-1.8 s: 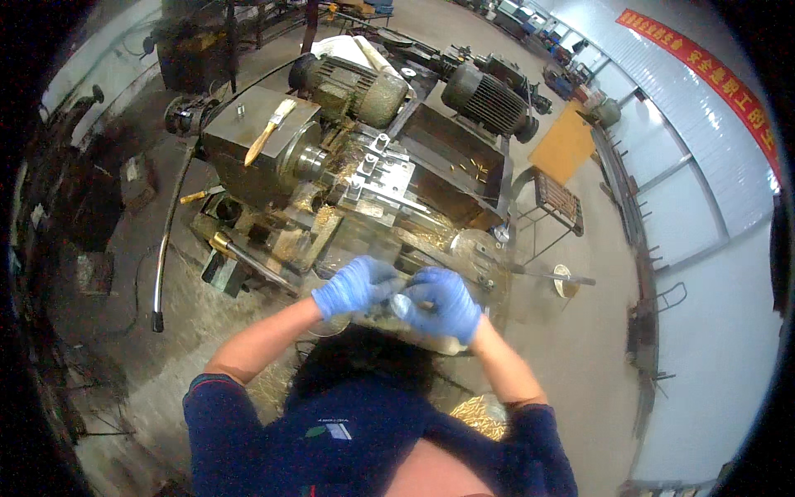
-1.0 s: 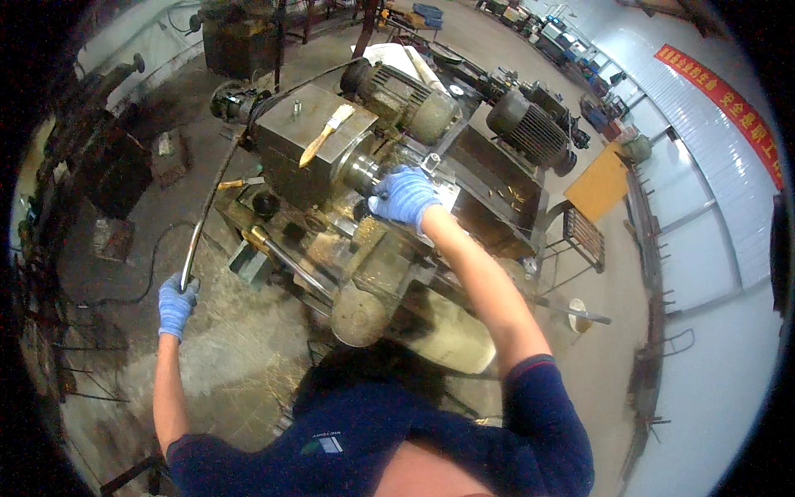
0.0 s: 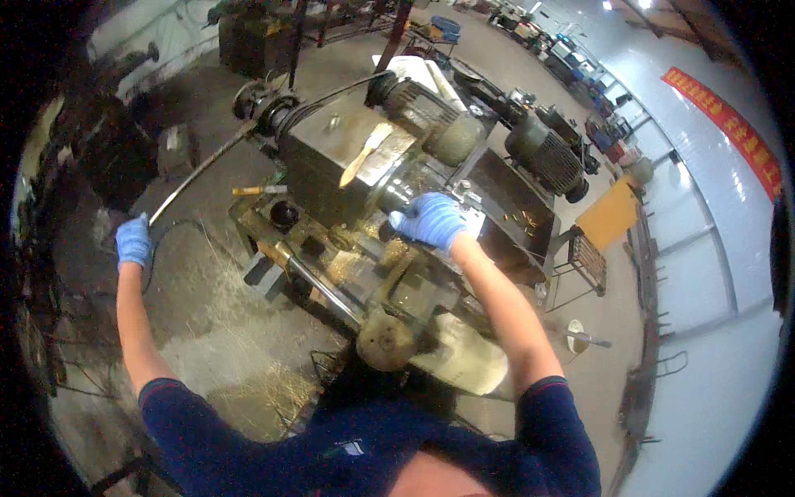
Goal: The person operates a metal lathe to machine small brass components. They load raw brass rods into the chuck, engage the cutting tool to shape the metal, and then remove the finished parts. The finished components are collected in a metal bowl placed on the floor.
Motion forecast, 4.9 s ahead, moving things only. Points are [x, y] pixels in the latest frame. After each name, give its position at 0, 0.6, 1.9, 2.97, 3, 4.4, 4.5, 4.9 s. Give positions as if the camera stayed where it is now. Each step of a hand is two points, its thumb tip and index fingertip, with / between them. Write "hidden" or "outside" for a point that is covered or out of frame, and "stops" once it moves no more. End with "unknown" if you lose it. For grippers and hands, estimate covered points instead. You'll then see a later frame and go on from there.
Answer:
long curved steel lever with black tip: [193, 178] [187, 199] stops
short brass-tipped lever on a disc: [320, 286] [320, 286] [309, 282] [303, 277] [302, 277] [271, 331] stops
long straight steel lever on a disc: [580, 337] [580, 337] [541, 397] [538, 404] [538, 402] [551, 382] stops
left hand: [146, 220]/[146, 218] [243, 265]/[242, 257] [278, 210]/[271, 209] [276, 211]/[267, 207] [275, 211]/[266, 208] [227, 304]/[223, 305] [225, 303]/[220, 303] [224, 301]/[217, 300]
right hand: [397, 219]/[418, 221] [539, 352]/[544, 353] [548, 440]/[553, 443] [539, 438]/[546, 440] [539, 432]/[546, 434] [566, 411]/[573, 409] [564, 414]/[572, 413] [564, 423]/[568, 424]

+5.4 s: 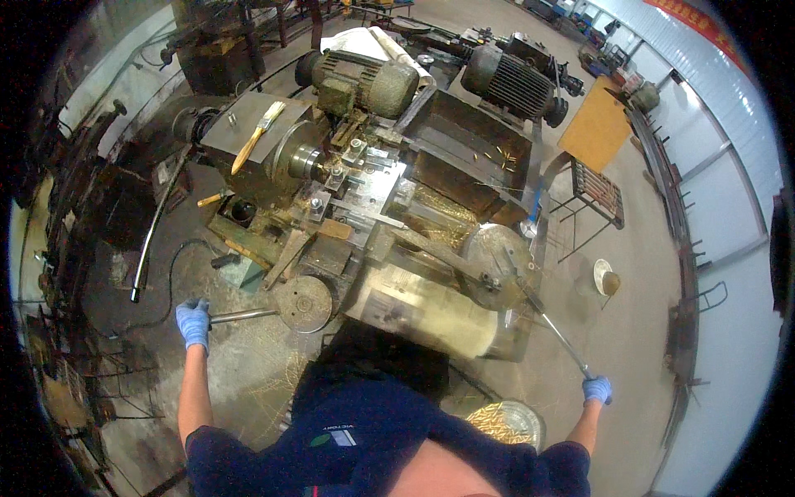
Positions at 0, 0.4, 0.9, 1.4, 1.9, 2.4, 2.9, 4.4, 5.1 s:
short brass-tipped lever on a disc: [236, 316] [236, 315] [239, 314] [239, 314] [239, 314] [239, 314] [239, 314] [239, 312] [252, 353]
long straight steel lever on a disc: [564, 342] [565, 343] [563, 346] [566, 342] [563, 346] [564, 351] [563, 356] [549, 358] [571, 280]
left hand: [203, 300]/[200, 299] [205, 299]/[203, 301] [241, 282]/[235, 280] [249, 280]/[242, 278] [247, 279]/[242, 277] [246, 277]/[242, 274] [246, 277]/[242, 274] [221, 281]/[218, 276] [223, 350]/[226, 362]
right hand: [588, 381]/[594, 383] [587, 383]/[593, 385] [583, 386]/[589, 387] [583, 389]/[590, 392] [581, 394]/[587, 396] [578, 401]/[584, 404] [574, 406]/[580, 410] [550, 364]/[561, 363] [575, 278]/[584, 275]

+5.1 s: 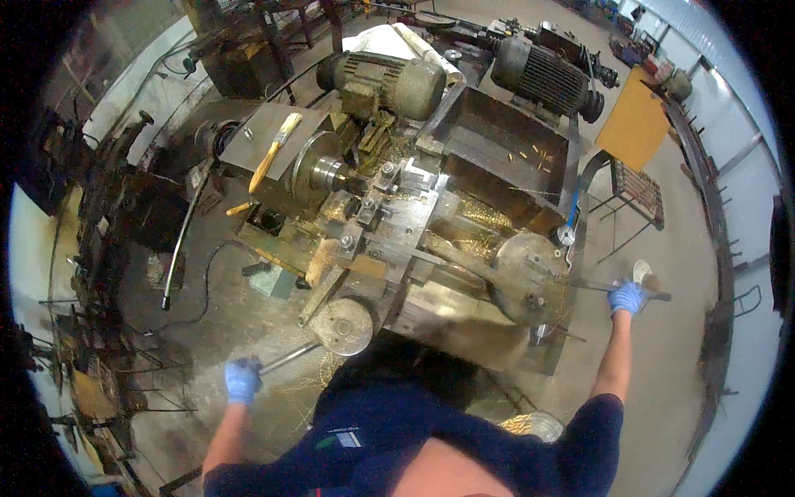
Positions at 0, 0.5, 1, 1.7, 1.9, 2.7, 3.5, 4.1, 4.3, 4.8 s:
short brass-tipped lever on a disc: [282, 360] [294, 371] [300, 354] [307, 344] [310, 344] [311, 343] [311, 344] [306, 345] [295, 351] [294, 372]
long straight steel lever on a disc: [611, 288] [604, 316] [603, 347] [601, 357] [603, 357] [600, 363] [597, 371] [585, 376] [581, 368] [613, 279]
left hand: [253, 357]/[256, 368] [263, 376]/[269, 390] [286, 361]/[283, 369] [322, 348]/[314, 345] [322, 349]/[316, 344] [322, 350]/[316, 343] [319, 350]/[315, 345] [316, 349]/[307, 345] [289, 358]/[286, 364] [248, 359]/[258, 369]
right hand: [615, 286]/[625, 282] [615, 317]/[618, 324] [602, 346]/[608, 356] [614, 404]/[622, 408] [614, 408]/[622, 410] [610, 415]/[616, 418] [602, 424]/[609, 428] [585, 421]/[594, 423] [579, 366]/[590, 363] [610, 274]/[616, 274]

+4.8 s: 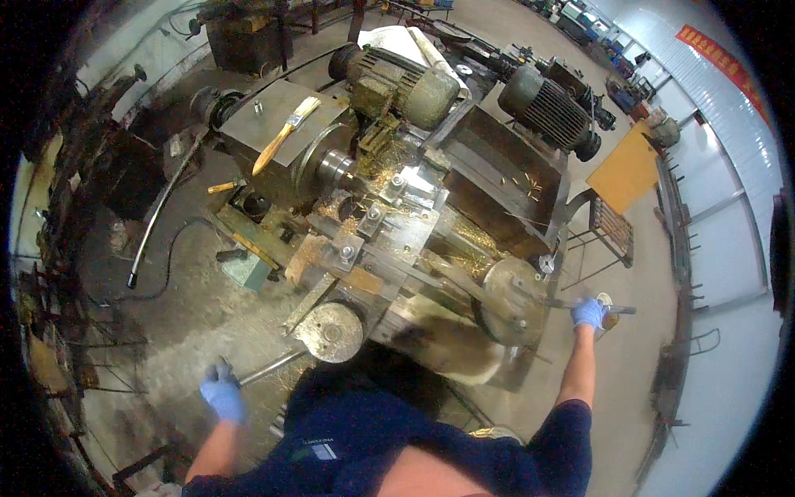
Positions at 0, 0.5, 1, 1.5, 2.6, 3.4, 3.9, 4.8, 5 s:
long curved steel lever with black tip: [158, 207] [158, 207] [158, 207] [158, 207] [158, 207] [169, 200] [172, 201] [185, 236] [185, 236]
short brass-tipped lever on a disc: [265, 370] [262, 270] [258, 266] [275, 272] stops
long straight steel lever on a disc: [581, 307] [572, 355] [543, 387] [588, 311] [592, 316] stops
small brass workpiece: [353, 175] [353, 175] [353, 175] [353, 175] [353, 175] [353, 175] hidden hidden [424, 324]
left hand: [217, 354]/[227, 364] [246, 203]/[248, 212] [240, 200]/[241, 208] [258, 211]/[254, 218] [212, 241]/[207, 232] [146, 259]/[138, 256] [153, 263]/[144, 264] [436, 326]/[437, 323] [421, 324]/[436, 326]
right hand: [579, 302]/[584, 303] [567, 352]/[572, 354] [538, 385]/[545, 394] [572, 311]/[586, 306] [460, 197]/[470, 198] [544, 280]/[561, 265] [339, 196]/[360, 190] [424, 360]/[440, 348] [410, 383]/[425, 351]

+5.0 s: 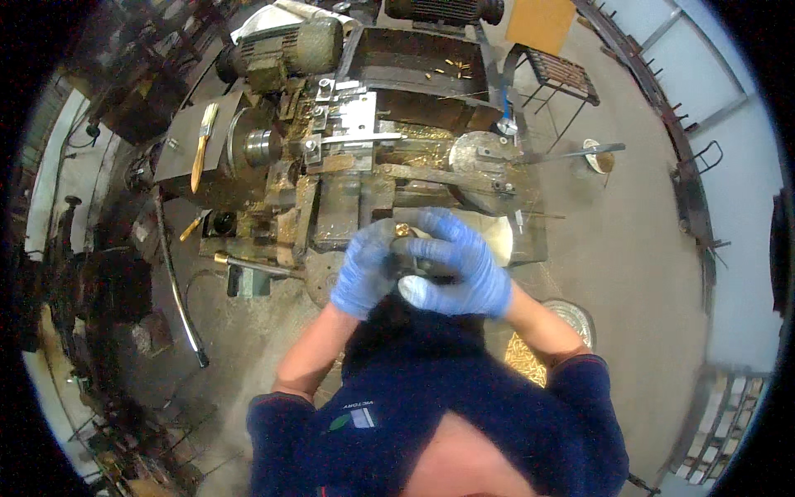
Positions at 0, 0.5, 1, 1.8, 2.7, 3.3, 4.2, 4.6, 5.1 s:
wooden-handled paintbrush: [202, 145] [202, 145] [202, 145] [202, 145] [202, 145] [202, 145] [202, 145] [261, 146] [292, 146]
small brass workpiece: [402, 230] [407, 233] [413, 233] [412, 229] [416, 242] [417, 237] [449, 64] hidden hidden
left hand: [390, 227]/[411, 224] [415, 258]/[421, 239] [409, 243]/[420, 238] [408, 247]/[413, 237] [404, 240]/[415, 254] [398, 234]/[415, 255] [204, 187]/[189, 175] [252, 164]/[245, 154] [284, 154]/[282, 151]
right hand: [407, 285]/[405, 248] [411, 276]/[409, 244] [415, 271]/[415, 244] [412, 267]/[409, 241] [412, 280]/[412, 256] [417, 276]/[416, 250] [430, 115]/[440, 83] [438, 236]/[443, 216] [459, 238]/[465, 226]

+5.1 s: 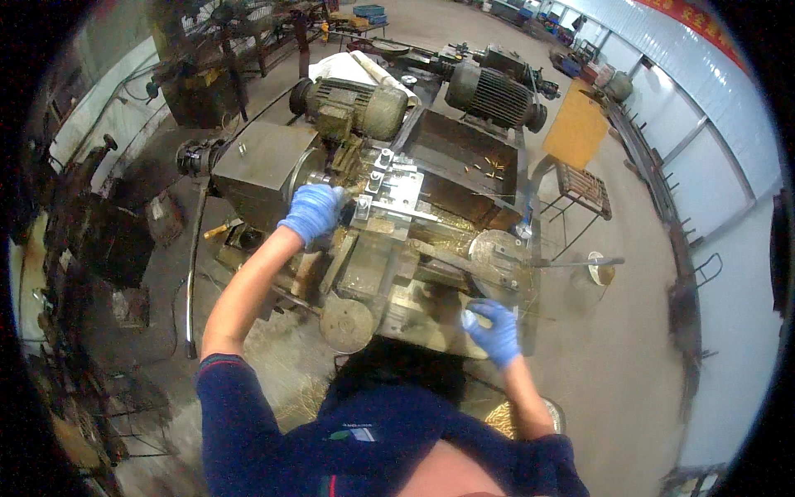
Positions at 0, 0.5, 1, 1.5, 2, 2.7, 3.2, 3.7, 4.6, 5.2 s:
wooden-handled paintbrush: [344, 196] [353, 167] [316, 124] [279, 159] stops
small brass workpiece: hidden hidden hidden hidden hidden hidden [431, 312] [396, 281] [337, 193] [340, 192]
left hand: [335, 201]/[334, 197] [351, 169]/[343, 167] [312, 129]/[308, 121] [256, 168]/[252, 156] [223, 173]/[208, 164] [356, 262]/[359, 259] [426, 307]/[423, 313] [393, 280]/[394, 284] [204, 327]/[203, 330] [186, 321]/[180, 320]
right hand: [464, 317]/[471, 308] [479, 324]/[484, 318] [491, 333]/[494, 330] [548, 384]/[548, 390] [501, 402]/[509, 403] [509, 362]/[514, 352] [424, 332]/[431, 319] [397, 307]/[396, 294] [335, 211]/[349, 204] [334, 212]/[351, 205]

